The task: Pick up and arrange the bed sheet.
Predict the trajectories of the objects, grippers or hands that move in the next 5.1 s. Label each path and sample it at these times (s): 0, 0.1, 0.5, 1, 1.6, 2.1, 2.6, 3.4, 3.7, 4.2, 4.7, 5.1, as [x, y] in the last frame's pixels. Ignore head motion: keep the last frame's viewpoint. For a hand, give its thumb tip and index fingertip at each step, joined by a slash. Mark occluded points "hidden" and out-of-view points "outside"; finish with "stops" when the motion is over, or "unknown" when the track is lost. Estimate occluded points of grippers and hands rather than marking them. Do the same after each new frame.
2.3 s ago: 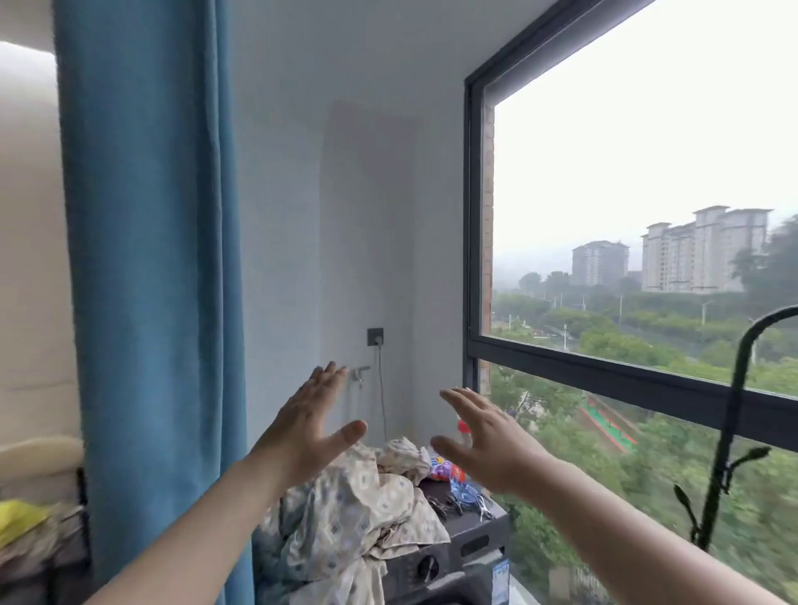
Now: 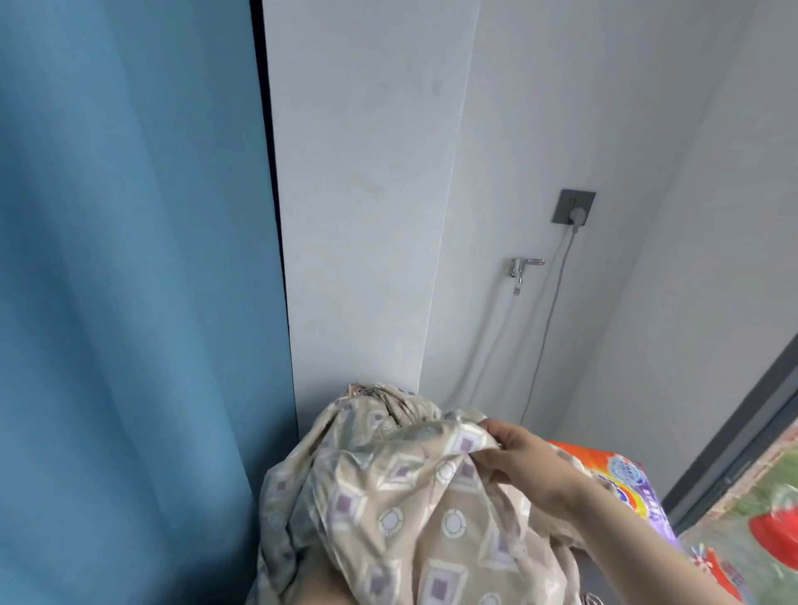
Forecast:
beige patterned bed sheet: [411, 505] [416, 499] [425, 483] [448, 483] [445, 454] [461, 454] [458, 447] [399, 465] [442, 493] [430, 452] [416, 441] [400, 464]
right hand: [476, 458]/[470, 453] [492, 491]/[480, 492] [438, 498]/[443, 448] [542, 496]/[503, 450] [533, 449]/[528, 440] [542, 391]/[527, 394] [522, 409]/[521, 393] [467, 514]/[460, 506] [468, 437]/[476, 446] [527, 493]/[519, 480] [572, 450]/[597, 461] [539, 442]/[534, 440]

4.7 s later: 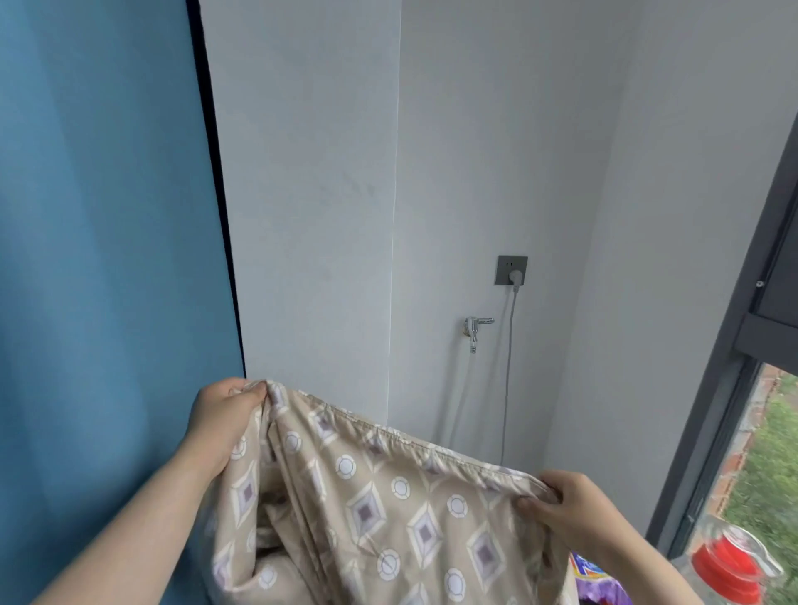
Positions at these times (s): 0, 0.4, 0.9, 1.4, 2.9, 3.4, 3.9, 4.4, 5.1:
beige patterned bed sheet: [374, 518] [362, 545] [400, 546] [400, 537] [421, 506] [397, 473] [415, 489] [417, 500] [363, 550]
left hand: [263, 387]/[256, 404] [262, 437]/[254, 428] [419, 484]/[414, 486] [418, 467]/[388, 475] [398, 483]/[389, 477] [362, 382]/[370, 382] [357, 422]/[342, 447] [344, 459]/[311, 464] [356, 475]/[343, 482]
right hand: [518, 507]/[542, 515] [493, 502]/[486, 501] [442, 447]/[449, 443] [436, 449]/[443, 466] [502, 375]/[507, 380] [526, 354]/[528, 360] [538, 359]/[536, 369] [560, 363]/[550, 359] [378, 473]/[405, 479]

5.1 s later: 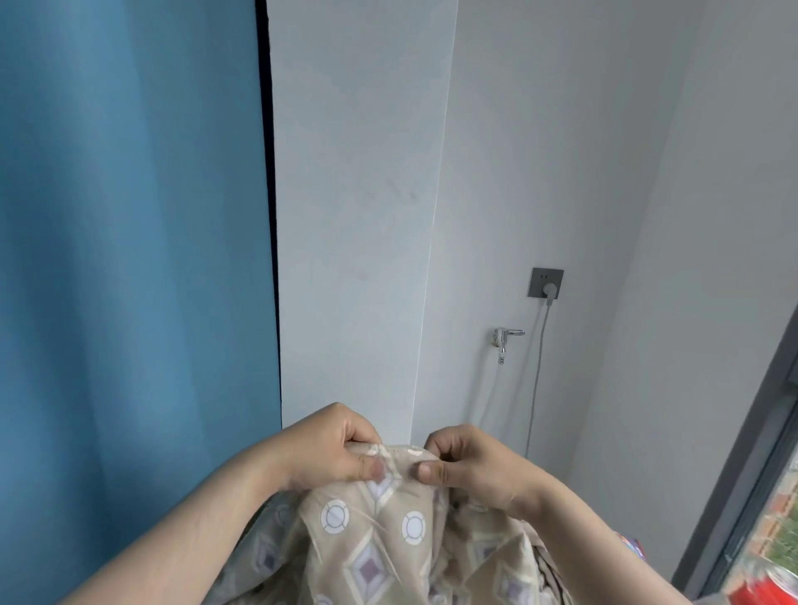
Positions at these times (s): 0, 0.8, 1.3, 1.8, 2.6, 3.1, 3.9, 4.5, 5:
beige patterned bed sheet: [393, 543] [389, 538] [416, 529] [396, 550] [392, 533] [385, 490] [391, 465] [394, 466] [411, 502]
left hand: [389, 471]/[376, 476] [386, 461]/[395, 457] [298, 503]/[301, 510] [376, 481]/[401, 480] [281, 480]/[284, 472] [301, 366]/[313, 360] [295, 362]/[297, 337] [313, 343]/[304, 348] [410, 411]/[420, 398]
right hand: [410, 470]/[436, 478] [407, 486]/[415, 493] [513, 443]/[530, 450] [412, 515]/[409, 501] [470, 479]/[464, 485] [483, 479]/[426, 475] [474, 432]/[471, 439] [469, 413]/[483, 427] [435, 417]/[427, 402]

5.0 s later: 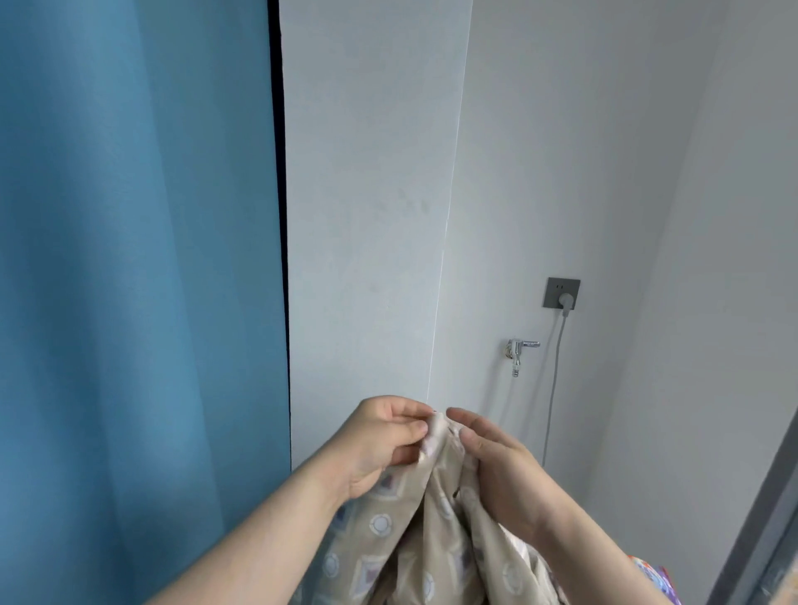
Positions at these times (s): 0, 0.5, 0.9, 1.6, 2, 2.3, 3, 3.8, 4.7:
beige patterned bed sheet: [424, 530] [443, 553] [412, 593] outside outside [395, 603] [382, 523] outside hidden
left hand: [422, 431]/[433, 418] [356, 478]/[356, 491] outside/[361, 600] outside outside [333, 604]/outside [322, 468]/[358, 475] [249, 580]/[328, 592] unknown
right hand: [449, 439]/[440, 421] [538, 418]/[539, 425] [435, 548]/[430, 527] outside/[416, 587] [388, 558]/[417, 557] [391, 552]/[407, 573] [395, 457]/[390, 490] outside unknown

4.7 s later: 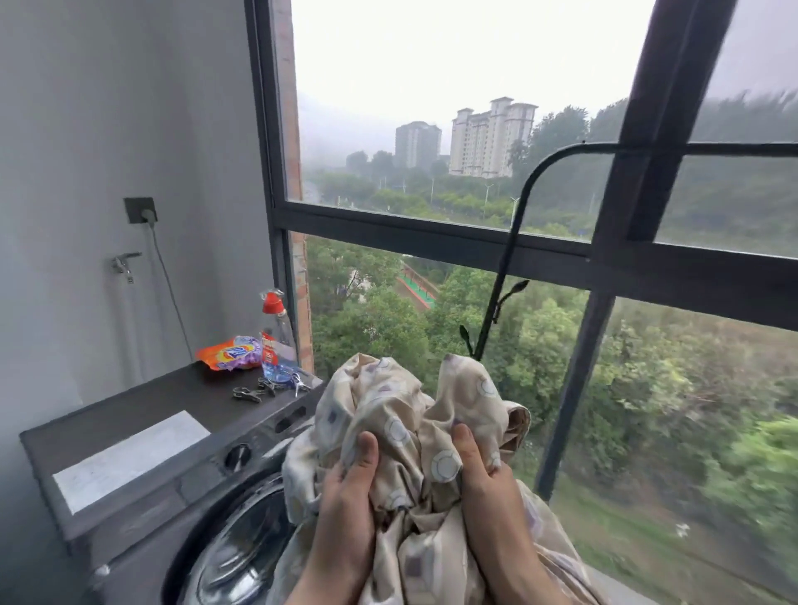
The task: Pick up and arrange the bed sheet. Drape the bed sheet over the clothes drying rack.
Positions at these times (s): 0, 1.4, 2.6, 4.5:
beige patterned bed sheet: [418, 486] outside outside hidden
left hand: [383, 432]/[393, 428] outside outside unknown
right hand: [458, 426]/[437, 448] outside outside unknown

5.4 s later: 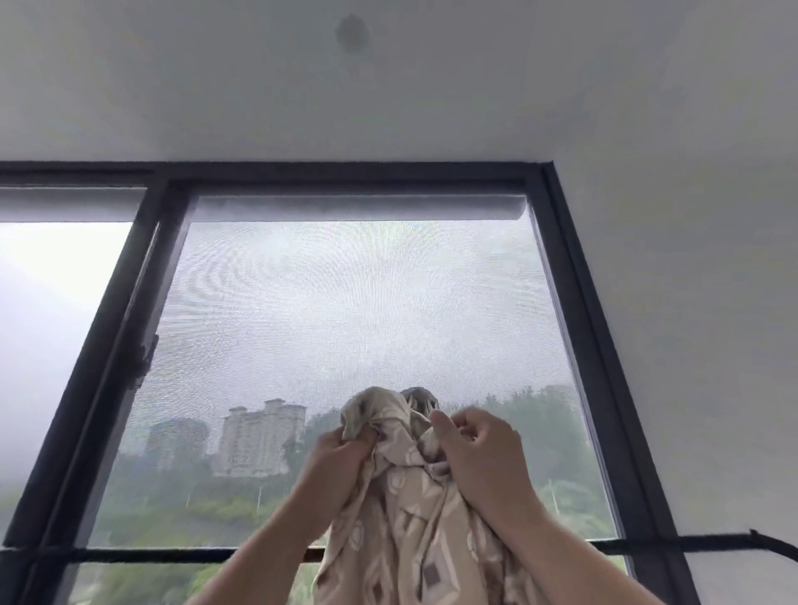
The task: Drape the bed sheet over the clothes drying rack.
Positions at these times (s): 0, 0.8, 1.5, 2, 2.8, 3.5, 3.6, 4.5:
beige patterned bed sheet: [411, 511] [395, 550] [403, 549] [414, 545] outside outside outside outside
left hand: [377, 432]/[389, 445] [355, 488]/[363, 514] [357, 517]/[354, 541] [359, 505]/[356, 517] [347, 563]/[348, 575] [336, 545]/[334, 556] [331, 544]/[329, 549] [333, 515]/[326, 524]
right hand: [433, 411]/[441, 440] [394, 450]/[410, 474] [390, 425]/[407, 440] [423, 422]/[433, 439] outside/[563, 575] [548, 570]/[544, 572] [555, 508]/[555, 515] [458, 566]/[490, 574]

